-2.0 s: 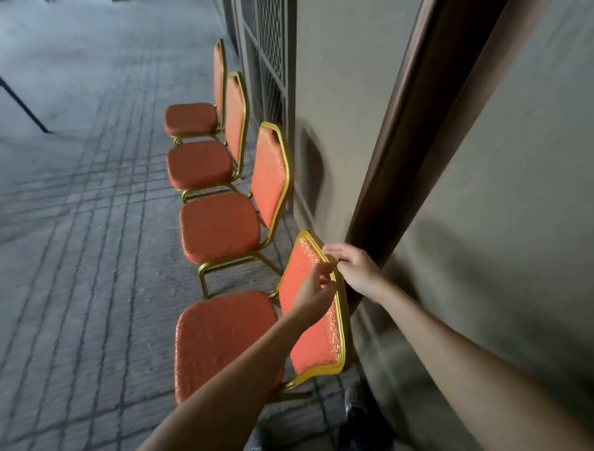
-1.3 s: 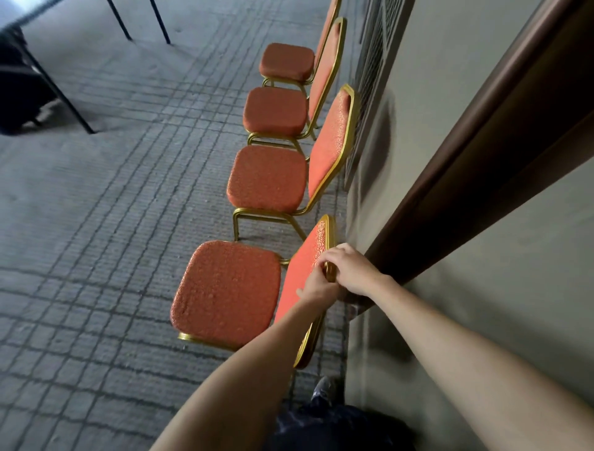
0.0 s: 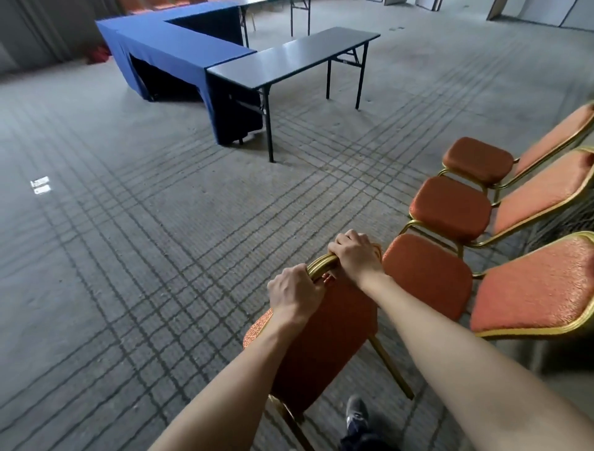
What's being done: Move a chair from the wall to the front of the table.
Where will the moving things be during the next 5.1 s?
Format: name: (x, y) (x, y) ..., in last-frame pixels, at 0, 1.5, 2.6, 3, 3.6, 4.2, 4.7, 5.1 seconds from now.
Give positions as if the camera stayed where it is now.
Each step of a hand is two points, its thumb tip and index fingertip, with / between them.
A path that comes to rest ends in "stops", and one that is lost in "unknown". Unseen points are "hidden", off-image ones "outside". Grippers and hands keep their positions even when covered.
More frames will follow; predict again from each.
orange chair with gold frame: (320, 344) (279, 152) (305, 87) (312, 78) (312, 65) (303, 58) (306, 63) (311, 64)
left hand: (318, 276)/(306, 277) (271, 89)/(269, 91) (300, 43)/(298, 47) (305, 34)/(303, 38) (303, 28)/(301, 32) (293, 23)/(293, 25) (301, 34)/(300, 37) (312, 41)/(310, 44)
right hand: (327, 268)/(336, 259) (286, 93)/(296, 97) (309, 46)/(315, 47) (313, 38)/(318, 38) (310, 30)/(312, 29) (300, 24)/(302, 22) (305, 38)/(307, 34) (315, 44)/(315, 42)

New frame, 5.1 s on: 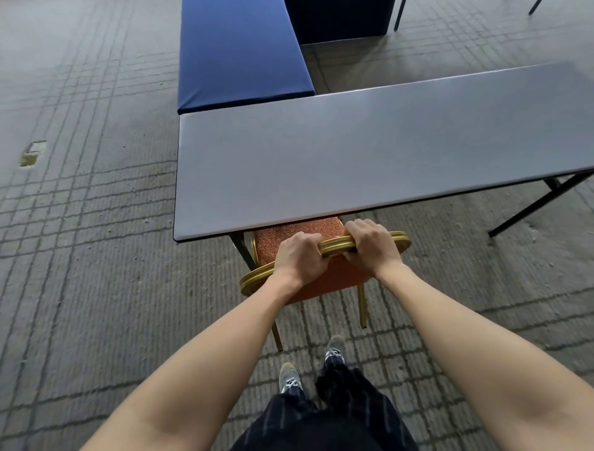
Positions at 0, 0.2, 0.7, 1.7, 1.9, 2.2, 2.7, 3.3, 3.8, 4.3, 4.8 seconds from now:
orange chair with gold frame: (320, 270) (318, 274) (325, 279) (325, 256) (327, 257) (325, 257) (327, 238) (332, 230) (324, 227) (327, 231) (313, 238)
left hand: (328, 250)/(318, 253) (333, 276)/(324, 280) (344, 302)/(336, 305) (340, 278)/(330, 276) (341, 280)/(330, 279) (338, 279)/(331, 279) (330, 238)/(325, 236) (337, 226)/(326, 218) (332, 219)/(322, 215) (333, 225)/(326, 215) (361, 271)/(369, 247)
right hand: (344, 248)/(350, 239) (351, 274)/(354, 265) (358, 298)/(357, 291) (352, 277)/(352, 272) (354, 281)/(350, 275) (353, 280)/(350, 273) (345, 241)/(343, 234) (353, 220)/(343, 214) (346, 215)/(341, 212) (351, 223)/(347, 205) (374, 282)/(392, 260)

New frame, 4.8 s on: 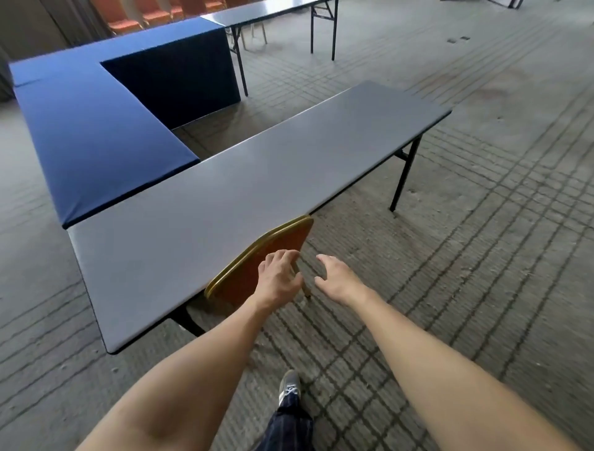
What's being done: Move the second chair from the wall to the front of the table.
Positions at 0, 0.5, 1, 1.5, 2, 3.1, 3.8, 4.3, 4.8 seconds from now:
left hand: (301, 274)/(298, 252) outside/(477, 424) unknown
right hand: (316, 277)/(320, 254) outside unknown

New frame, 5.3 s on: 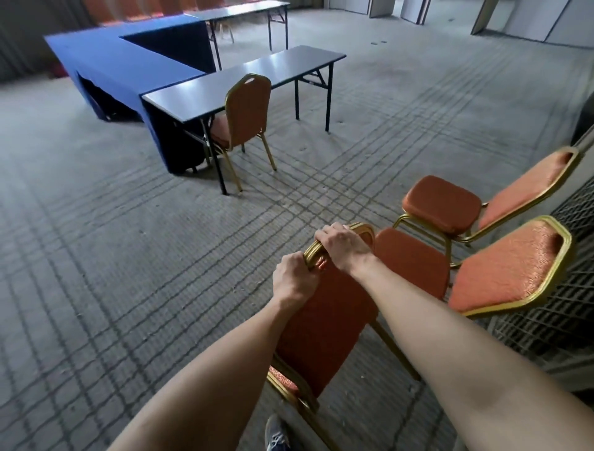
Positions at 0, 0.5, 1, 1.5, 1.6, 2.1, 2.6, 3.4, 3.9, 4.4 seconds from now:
orange chair with gold frame: (325, 325) (291, 289) (260, 249) (262, 210) (266, 201) (283, 161) (302, 133) (308, 110) (300, 102) (294, 104)
left hand: (314, 267)/(309, 269) (263, 205)/(257, 209) (237, 152)/(233, 161) (235, 111)/(233, 116) (241, 106)/(239, 111) (265, 79)/(264, 81) (289, 54)/(288, 57) (300, 39)/(299, 41) (295, 34)/(293, 37) (295, 39)/(293, 42)
right hand: (329, 239)/(318, 236) (282, 203)/(285, 190) (260, 152)/(263, 149) (248, 106)/(258, 109) (254, 105)/(262, 104) (277, 88)/(283, 79) (302, 64)/(306, 56) (310, 42)/(312, 37) (301, 36)/(303, 33) (301, 44)/(302, 38)

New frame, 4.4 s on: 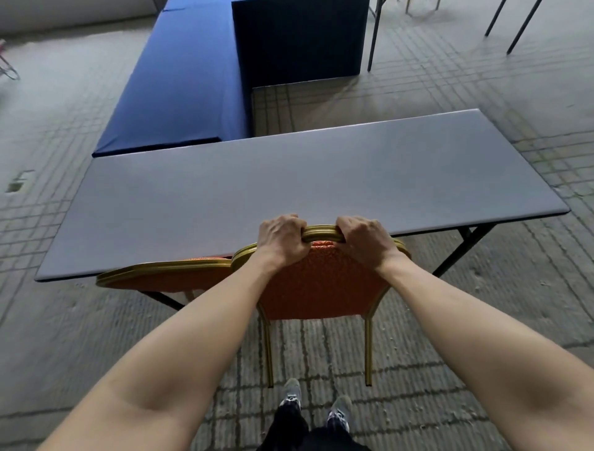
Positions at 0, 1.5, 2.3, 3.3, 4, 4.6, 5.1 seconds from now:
orange chair with gold frame: (320, 286) (315, 311) (320, 263) (318, 265) (317, 257) (318, 259) (308, 269)
left hand: (310, 235)/(302, 236) (305, 296)/(296, 298) (314, 259)/(305, 255) (311, 263)/(304, 258) (312, 250)/(303, 246) (307, 254)/(301, 249) (335, 280)/(342, 256)
right hand: (337, 243)/(345, 231) (327, 292)/(333, 284) (329, 262)/(333, 252) (329, 260)/(336, 255) (325, 245)/(333, 241) (325, 253)/(330, 245) (351, 294)/(361, 265)

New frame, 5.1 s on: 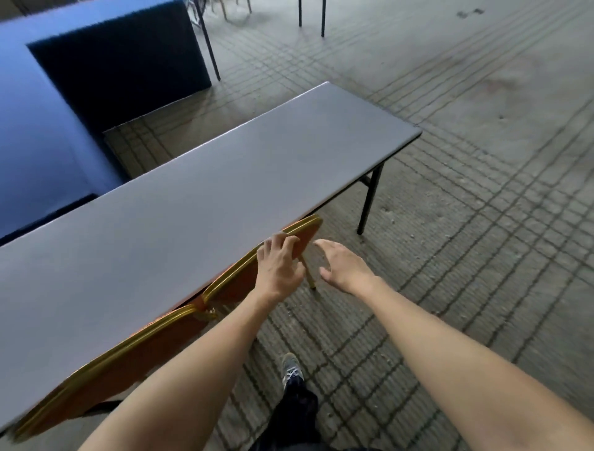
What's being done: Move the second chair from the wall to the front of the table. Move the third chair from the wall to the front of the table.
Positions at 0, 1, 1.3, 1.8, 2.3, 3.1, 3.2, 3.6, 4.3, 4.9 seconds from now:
left hand: (302, 263)/(296, 239) outside unknown
right hand: (321, 267)/(316, 238) outside unknown

